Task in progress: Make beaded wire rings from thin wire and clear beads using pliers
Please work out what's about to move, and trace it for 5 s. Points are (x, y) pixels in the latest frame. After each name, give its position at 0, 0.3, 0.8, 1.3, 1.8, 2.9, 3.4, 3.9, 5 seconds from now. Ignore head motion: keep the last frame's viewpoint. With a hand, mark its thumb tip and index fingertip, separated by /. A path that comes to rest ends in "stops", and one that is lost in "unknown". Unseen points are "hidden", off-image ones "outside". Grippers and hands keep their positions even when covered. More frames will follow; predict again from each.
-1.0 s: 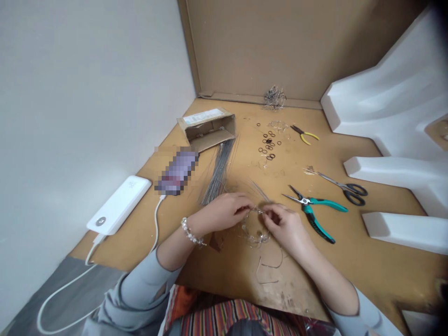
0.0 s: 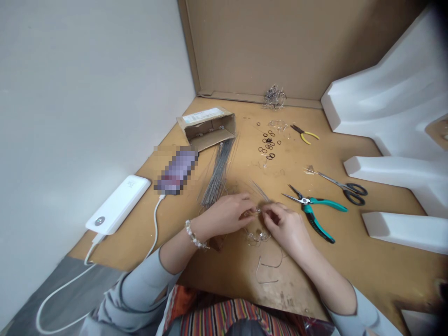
beaded wire ring: (257, 229) (257, 229) (258, 229) (251, 222) (253, 223) (249, 219) stops
left hand: (255, 217)/(254, 215) (253, 215)/(252, 214) (255, 215)/(253, 213) (246, 202)/(239, 209) (249, 211)/(246, 215) (234, 190)/(237, 189) (235, 192)/(240, 193) (236, 192)/(240, 193) (239, 194)/(242, 195)
right hand: (266, 214)/(261, 213) (266, 214)/(261, 212) (280, 206)/(273, 202) (280, 205)/(275, 200) (259, 218)/(260, 215) (268, 191)/(268, 192) (266, 191)/(266, 189) (267, 192)/(268, 188) (266, 194)/(262, 194)

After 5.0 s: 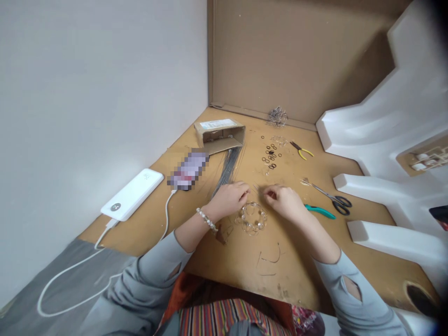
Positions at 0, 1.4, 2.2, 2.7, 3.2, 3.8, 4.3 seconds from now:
left hand: (246, 194)/(248, 196) (256, 205)/(254, 208) (254, 204)/(249, 206) (260, 203)/(258, 204) (260, 201)/(259, 203) (258, 199)/(255, 200) (251, 194)/(250, 193)
right hand: (268, 197)/(265, 197) (265, 215)/(260, 211) (263, 210)/(255, 208) (263, 205)/(258, 202) (263, 206)/(257, 205) (269, 207)/(261, 203) (262, 209)/(255, 207)

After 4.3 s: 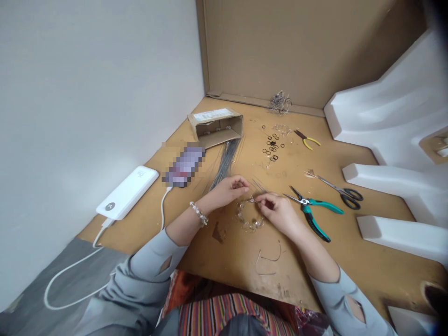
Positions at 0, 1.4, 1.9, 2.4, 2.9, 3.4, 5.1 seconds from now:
left hand: (249, 189)/(248, 189) (251, 201)/(253, 200) (250, 198)/(250, 199) (242, 189)/(245, 191) (243, 188)/(246, 190) (245, 189)/(246, 191) (257, 183)/(257, 185)
right hand: (261, 205)/(254, 203) (256, 202)/(251, 203) (272, 192)/(267, 193) (269, 191)/(266, 192) (273, 190)/(271, 191) (265, 191)/(268, 186) (292, 171)/(284, 171)

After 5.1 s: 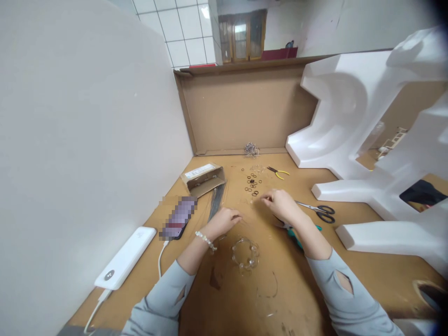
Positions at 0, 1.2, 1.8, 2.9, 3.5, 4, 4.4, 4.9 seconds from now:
short thin wire piece: (244, 220) (248, 206) (247, 211) (247, 205) (247, 204) (246, 204) (248, 206) (246, 209)
small clear bead: (262, 198) (250, 205) (249, 211) (249, 205) (247, 204) stops
left hand: (241, 218)/(242, 221) (249, 206)/(247, 208) (248, 213)/(246, 215) (247, 204)/(244, 206) (245, 204)/(245, 205) (247, 203)/(246, 206) (248, 205)/(249, 206) (247, 207)/(246, 209)
right hand: (264, 201)/(260, 203) (250, 208)/(252, 208) (249, 215)/(251, 214) (248, 207)/(252, 207) (246, 206)/(252, 207) (243, 204)/(248, 203) (259, 205)/(260, 196) (305, 245)/(292, 221)

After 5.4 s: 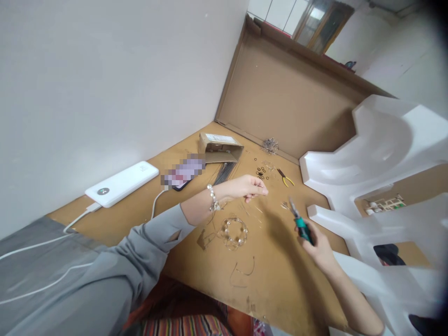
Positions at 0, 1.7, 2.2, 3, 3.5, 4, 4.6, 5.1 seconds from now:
teal-handled pliers: (301, 225) hidden hidden (295, 216) (293, 215) (292, 216) (292, 215) (303, 225)
short thin wire piece: (267, 194) (274, 203) (272, 203) (261, 204) (260, 203) (259, 205) (259, 204) (273, 207)
left hand: (271, 194)/(264, 194) (274, 203)/(271, 206) (269, 203)/(265, 205) (265, 199)/(258, 203) (263, 199)/(257, 203) (262, 200)/(255, 202) (261, 200)/(256, 202) (273, 206)/(264, 211)

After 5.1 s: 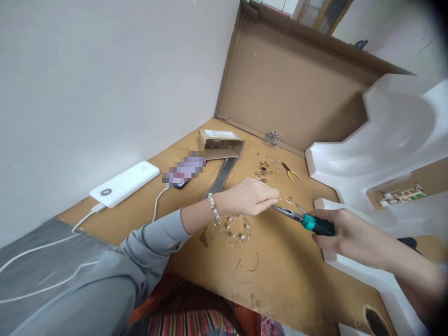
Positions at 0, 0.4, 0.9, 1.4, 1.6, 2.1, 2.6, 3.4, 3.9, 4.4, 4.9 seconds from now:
teal-handled pliers: (307, 221) (300, 223) (288, 234) (291, 218) stops
short thin wire piece: (274, 203) (271, 192) (267, 193) (270, 208) (262, 209) (254, 213) (253, 213) (254, 212) (250, 213) stops
small clear bead: hidden (270, 191) (267, 190) (268, 207) (261, 209) hidden hidden hidden hidden hidden hidden
left hand: (275, 202)/(265, 207) (269, 192)/(261, 197) (271, 192)/(263, 197) (266, 209)/(257, 212) (259, 211)/(253, 214) (252, 213)/(245, 215) (244, 217)/(235, 210) (243, 212)/(246, 211) (240, 213)/(242, 214) stops
right hand: (319, 236)/(316, 236) (309, 237)/(307, 234) (290, 241)/(294, 238) (286, 218)/(282, 215) (266, 212)/(261, 213) (256, 217)/(251, 217) (259, 212)/(256, 213) (258, 211)/(255, 213) (254, 214)/(251, 217) (253, 218)/(247, 219) (254, 216)/(252, 220)

